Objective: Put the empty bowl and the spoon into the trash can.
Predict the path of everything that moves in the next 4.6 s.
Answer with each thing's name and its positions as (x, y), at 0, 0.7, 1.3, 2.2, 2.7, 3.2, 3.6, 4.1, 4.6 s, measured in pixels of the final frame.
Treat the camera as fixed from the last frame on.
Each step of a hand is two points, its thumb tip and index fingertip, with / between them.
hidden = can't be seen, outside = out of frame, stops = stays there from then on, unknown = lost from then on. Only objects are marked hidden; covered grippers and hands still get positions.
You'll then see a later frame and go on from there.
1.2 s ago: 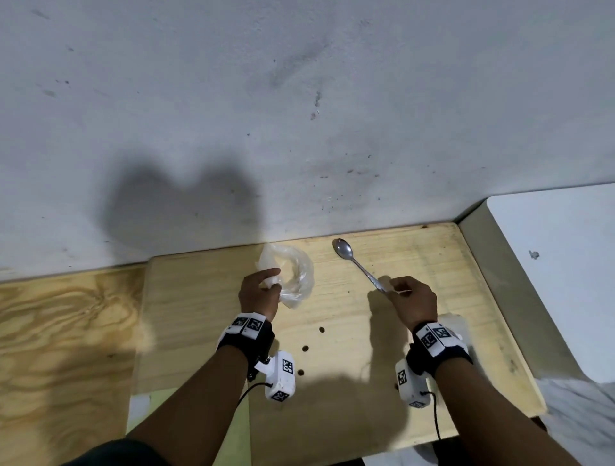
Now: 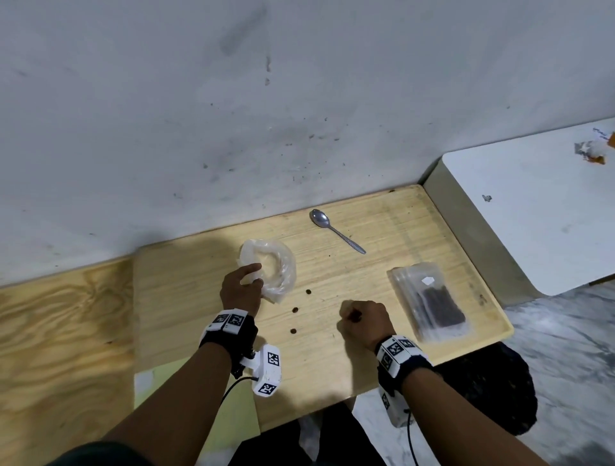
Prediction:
translucent plastic bag bowl: (269, 269) (230, 275) (230, 280) (238, 277) (242, 277) (239, 288) (236, 287) (248, 280) (324, 287)
left hand: (262, 280)/(265, 264) (220, 289)/(221, 273) (222, 296)/(222, 278) (229, 293)/(230, 275) (232, 292)/(234, 274) (227, 304)/(230, 286) (225, 303)/(229, 286) (238, 295)/(243, 276) (307, 298)/(316, 281)
right hand: (347, 323)/(344, 318) (309, 305)/(302, 293) (296, 329)/(288, 318) (303, 305)/(300, 302) (314, 321)/(320, 317) (300, 338)/(303, 336) (309, 302)/(307, 310) (304, 297)/(305, 305) (371, 308)/(367, 309)

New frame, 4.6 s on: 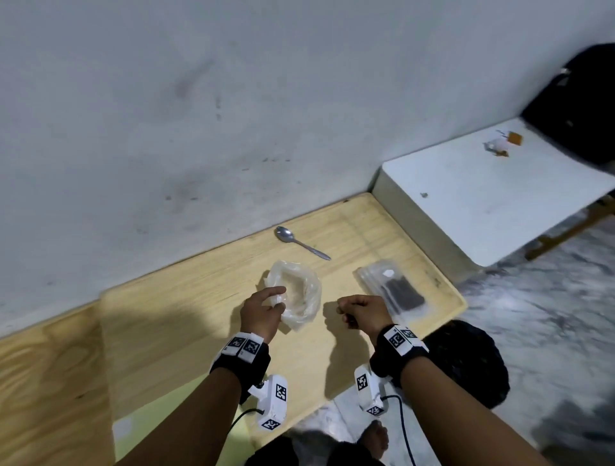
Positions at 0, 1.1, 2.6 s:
translucent plastic bag bowl: (293, 293) (533, 329) (516, 349)
left hand: (279, 306)/(285, 289) (520, 334)/(531, 326) (516, 345)/(525, 338)
right hand: (339, 305)/(336, 307) (557, 375)/(559, 372) (539, 376)/(537, 372)

